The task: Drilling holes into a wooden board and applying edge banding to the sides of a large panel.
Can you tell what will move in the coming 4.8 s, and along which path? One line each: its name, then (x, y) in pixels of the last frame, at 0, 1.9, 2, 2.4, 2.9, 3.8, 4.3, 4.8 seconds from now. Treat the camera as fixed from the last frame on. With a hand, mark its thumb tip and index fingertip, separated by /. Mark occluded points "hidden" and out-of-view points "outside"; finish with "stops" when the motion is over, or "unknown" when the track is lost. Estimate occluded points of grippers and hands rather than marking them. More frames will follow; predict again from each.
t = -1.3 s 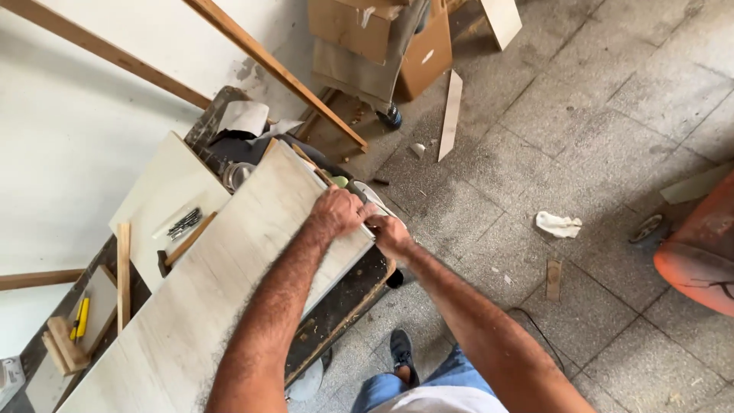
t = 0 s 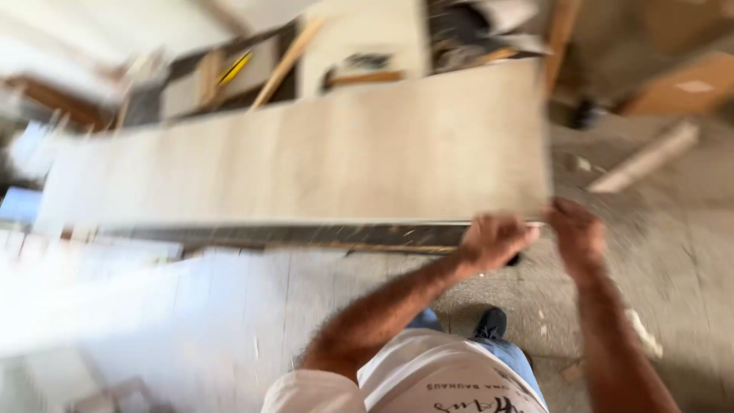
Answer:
long light wood-grain panel with grey edging: (310, 161) (303, 134) (303, 134) (303, 134) (303, 134) (172, 157) stops
left hand: (536, 233)/(530, 239) (190, 297)/(202, 298) (175, 300)/(185, 301) (114, 284)/(124, 286) (81, 246)/(92, 241) (83, 227)/(95, 218) (80, 230)/(91, 222) (77, 230)/(87, 223)

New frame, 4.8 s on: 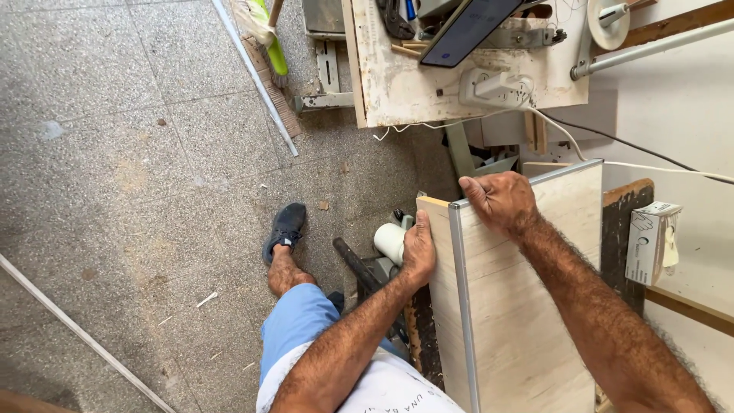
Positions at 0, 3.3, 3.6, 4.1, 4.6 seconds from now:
long light wood-grain panel with grey edging: (533, 327) outside stops
right hand: (463, 179)/(483, 202) outside outside outside outside

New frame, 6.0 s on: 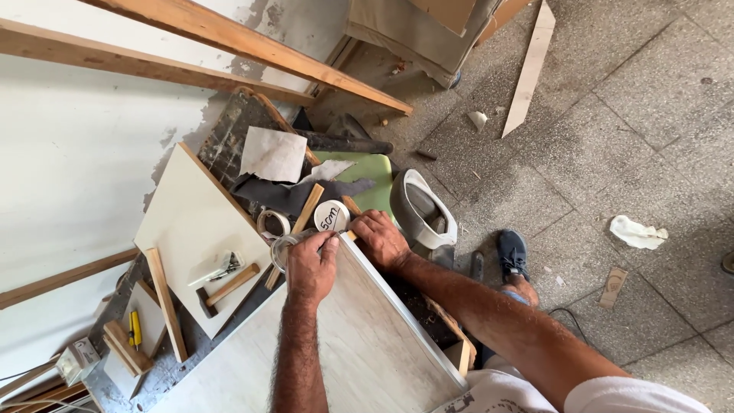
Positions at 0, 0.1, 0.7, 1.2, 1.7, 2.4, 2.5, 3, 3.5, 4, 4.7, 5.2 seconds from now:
long light wood-grain panel with grey edging: (270, 361) (271, 360) outside outside outside outside outside outside outside outside outside outside
left hand: (334, 239)/(336, 234) (333, 238)/(336, 234) (319, 315)/(310, 305) outside outside outside outside outside outside outside outside outside
right hand: (352, 240)/(353, 231) (352, 239)/(353, 231) (367, 239)/(364, 227) (276, 373)/(262, 340) outside outside outside outside outside outside outside outside

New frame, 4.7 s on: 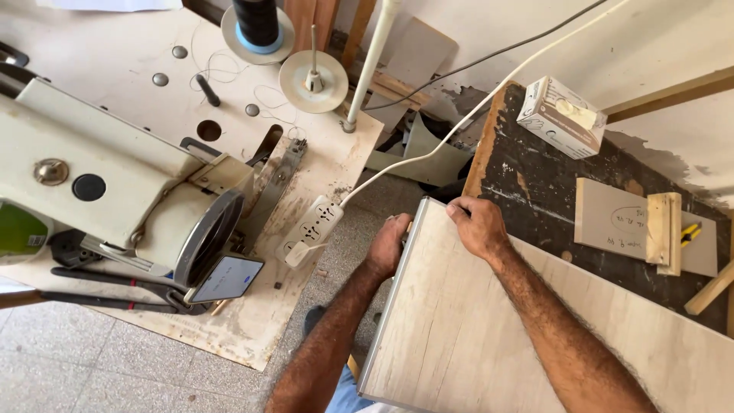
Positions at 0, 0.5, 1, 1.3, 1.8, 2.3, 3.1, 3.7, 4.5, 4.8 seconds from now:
long light wood-grain panel with grey edging: (568, 344) (567, 344) (568, 348) (561, 343) (558, 345) (566, 337) (558, 335) (556, 329) (584, 356) (584, 356)
left hand: (414, 237)/(414, 228) (419, 214)/(422, 205) (420, 218)/(421, 189) (415, 226)/(410, 189) (349, 361)/(367, 339) (374, 377)/(375, 378) (375, 384)/(370, 362) (370, 380)/(372, 382) (387, 349)/(375, 336) (383, 344)/(376, 334)
right hand: (448, 205)/(445, 204) (454, 198)/(452, 201) (415, 208)/(430, 201) (407, 199)/(419, 202) (411, 211)/(418, 203) (413, 208)/(418, 207) (417, 206)/(416, 203) (407, 210)/(421, 203) (458, 370)/(471, 328) outside/(458, 378)

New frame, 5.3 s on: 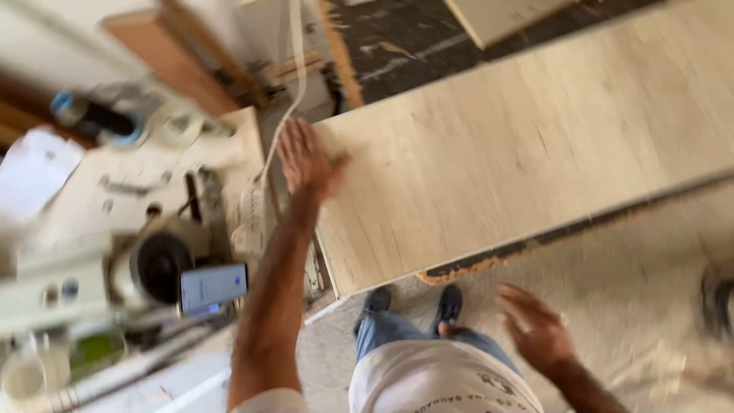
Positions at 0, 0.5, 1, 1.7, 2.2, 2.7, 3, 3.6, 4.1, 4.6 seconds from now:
left hand: (351, 159)/(305, 126) (462, 367)/(504, 324) (465, 286)/(487, 235) (476, 260)/(481, 206) (657, 210)/(695, 147) outside outside outside outside outside
right hand: (501, 317)/(496, 300) (449, 393)/(450, 379) outside outside outside/(572, 407) (680, 370)/(674, 370) outside outside outside outside

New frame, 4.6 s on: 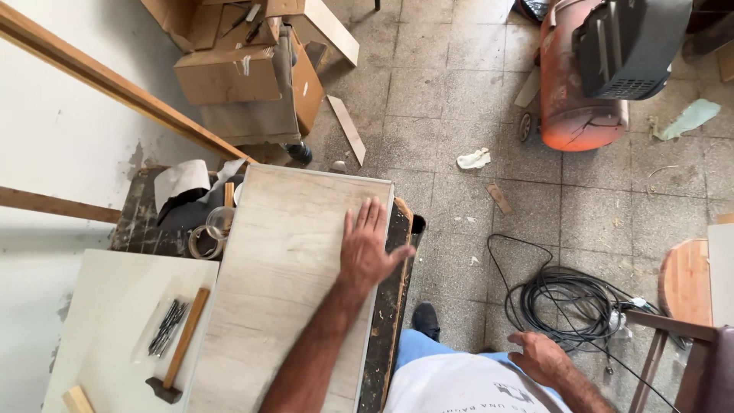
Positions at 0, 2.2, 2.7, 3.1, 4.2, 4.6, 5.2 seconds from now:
left hand: (417, 249)/(381, 203) (380, 310)/(326, 277) (382, 310)/(327, 278) (380, 311)/(326, 278) (382, 310)/(328, 276) (380, 310)/(327, 277) (359, 405)/outside
right hand: (508, 356)/(509, 338) (409, 249)/(376, 234) (417, 251)/(381, 230) (408, 241)/(379, 216) (412, 261)/(369, 247) (409, 276)/(368, 273) (373, 231)/(341, 208)

